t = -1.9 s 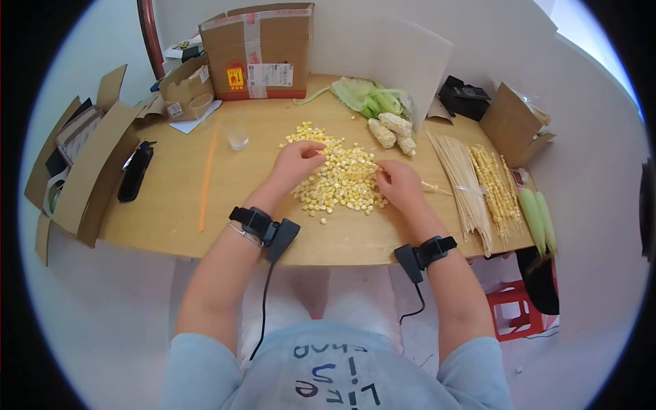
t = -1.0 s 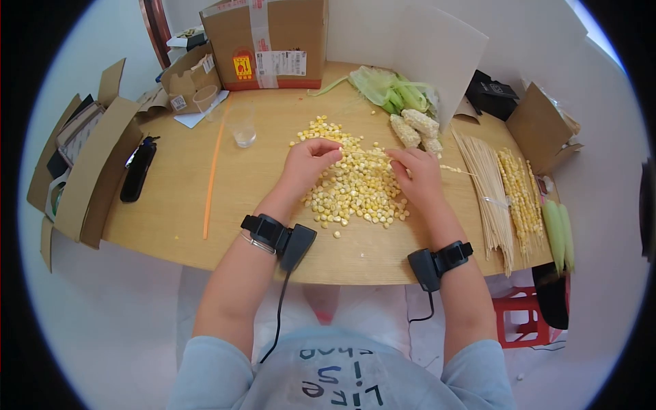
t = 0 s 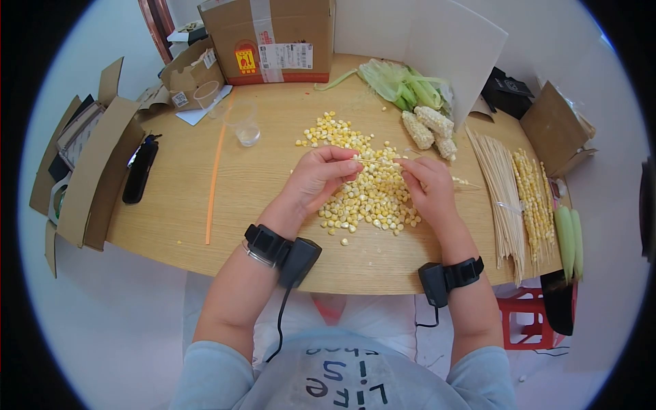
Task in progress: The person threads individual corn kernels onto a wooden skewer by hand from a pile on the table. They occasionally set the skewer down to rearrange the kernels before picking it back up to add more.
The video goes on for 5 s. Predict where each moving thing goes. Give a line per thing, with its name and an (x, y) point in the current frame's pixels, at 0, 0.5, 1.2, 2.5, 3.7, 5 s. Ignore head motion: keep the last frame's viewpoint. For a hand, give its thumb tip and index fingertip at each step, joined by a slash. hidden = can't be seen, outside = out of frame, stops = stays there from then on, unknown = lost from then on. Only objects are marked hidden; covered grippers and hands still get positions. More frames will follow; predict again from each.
wooden skewer with corn kernels: (410, 168) (405, 176) (425, 175) stops
yellow corn kernel: (358, 157) (368, 166) hidden hidden hidden hidden
left hand: (353, 162)/(353, 153) (364, 171)/(366, 162) (333, 164)/(340, 147) (317, 160)/(321, 158) (278, 148)/(279, 147) (288, 150)/(287, 152)
right hand: (405, 173)/(399, 164) (395, 179)/(389, 167) (415, 174)/(408, 159) (419, 174)/(414, 164) (404, 185)/(399, 182) (414, 174)/(411, 173)

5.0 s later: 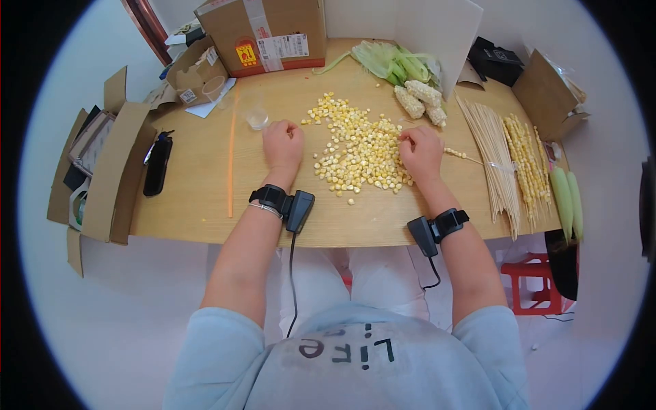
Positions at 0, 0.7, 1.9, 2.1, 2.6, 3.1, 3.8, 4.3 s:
left hand: (295, 129)/(294, 131) (301, 135)/(304, 134) (336, 128)/(335, 126) (340, 130)/(342, 125) (340, 130)/(338, 130) (348, 135)/(343, 132) (348, 136)/(351, 131) (322, 129)/(330, 122)

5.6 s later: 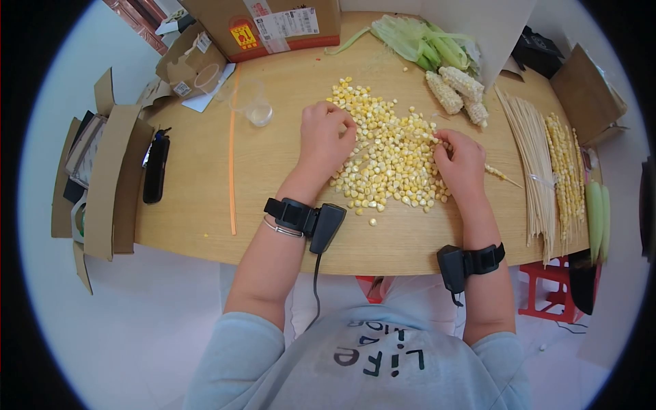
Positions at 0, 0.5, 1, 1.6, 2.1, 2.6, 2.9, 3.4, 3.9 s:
wooden skewer with corn kernels: (453, 150) (453, 150) (453, 150) (451, 149) (440, 148) stops
left hand: (346, 132)/(350, 126) (346, 131)/(348, 128) (339, 129)/(343, 123) (348, 129)/(344, 127) (360, 118)/(365, 114) (363, 119)/(367, 116) (364, 121)/(366, 117) (368, 126)/(369, 122) (371, 126)/(372, 119)

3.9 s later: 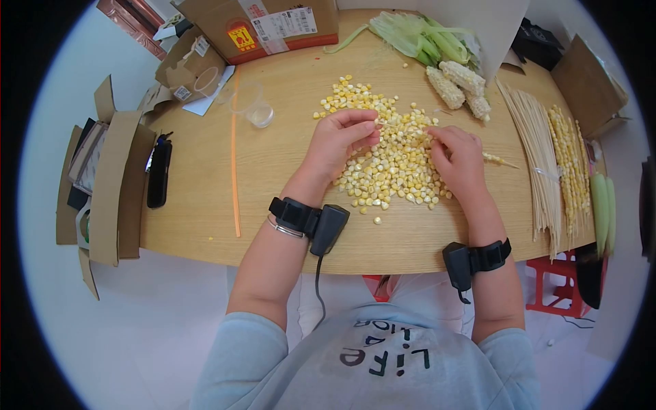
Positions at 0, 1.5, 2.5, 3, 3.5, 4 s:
wooden skewer with corn kernels: (441, 142) (435, 144) (461, 147) stops
yellow corn kernel: (376, 121) (389, 132) hidden hidden hidden hidden
left hand: (372, 124)/(373, 116) (382, 134)/(384, 124) (354, 139)/(359, 130) (355, 125)/(352, 125) (359, 136)/(359, 129) (357, 122)/(356, 116)
right hand: (436, 145)/(429, 135) (430, 147)/(420, 135) (449, 142)/(445, 131) stops

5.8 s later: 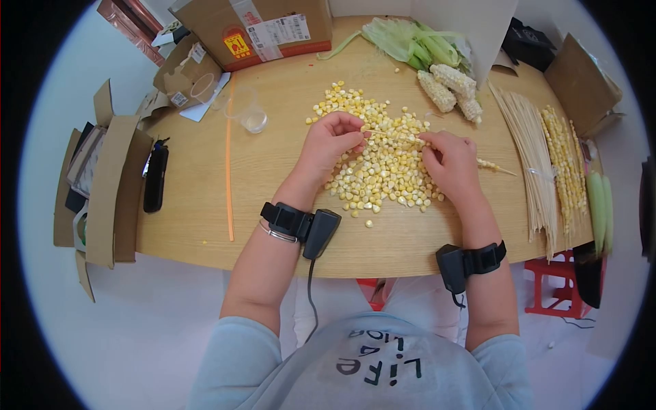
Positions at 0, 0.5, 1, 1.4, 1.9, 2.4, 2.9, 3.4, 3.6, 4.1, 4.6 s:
yellow corn kernel: (364, 129) (357, 127) (351, 129) (348, 122) (349, 124) (345, 124) (354, 122) (364, 127) (365, 128) (369, 136) (380, 140)
left hand: (362, 133)/(361, 125) (354, 131)/(357, 122) (347, 133)/(351, 134) (344, 125)/(348, 118) (344, 126)/(350, 118) (343, 126)/(348, 118) (350, 125)/(355, 119) (361, 130)/(363, 122) (361, 130)/(363, 122) (367, 138)/(365, 131) (380, 147)/(379, 138)

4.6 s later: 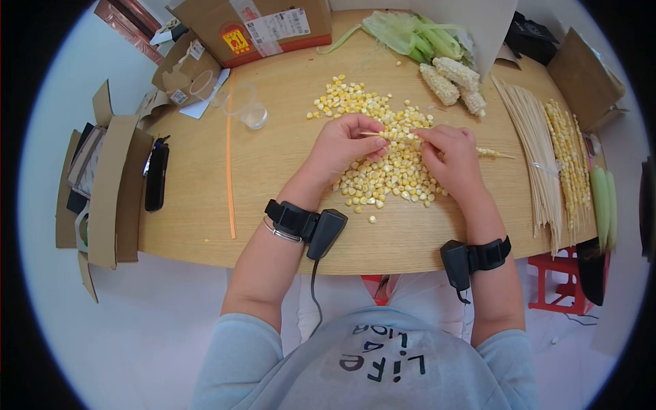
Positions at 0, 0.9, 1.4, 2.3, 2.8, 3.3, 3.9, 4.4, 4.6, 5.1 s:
wooden skewer with corn kernels: (435, 142) (450, 140) (447, 141) (445, 142) stops
yellow corn kernel: hidden hidden (354, 119) (365, 122) (370, 123) (371, 122) (372, 124) (375, 129) (377, 131) (376, 124)
left hand: (383, 141)/(382, 132) (353, 140)/(357, 134) (350, 125)/(351, 123) (362, 124)/(365, 116) (366, 126)/(370, 118) (366, 126)/(370, 116) (366, 127)/(371, 117) (371, 133)/(374, 126) (373, 135)/(376, 128) (367, 125)/(370, 119)
right hand: (427, 145)/(418, 136) (437, 142)/(430, 132) stops

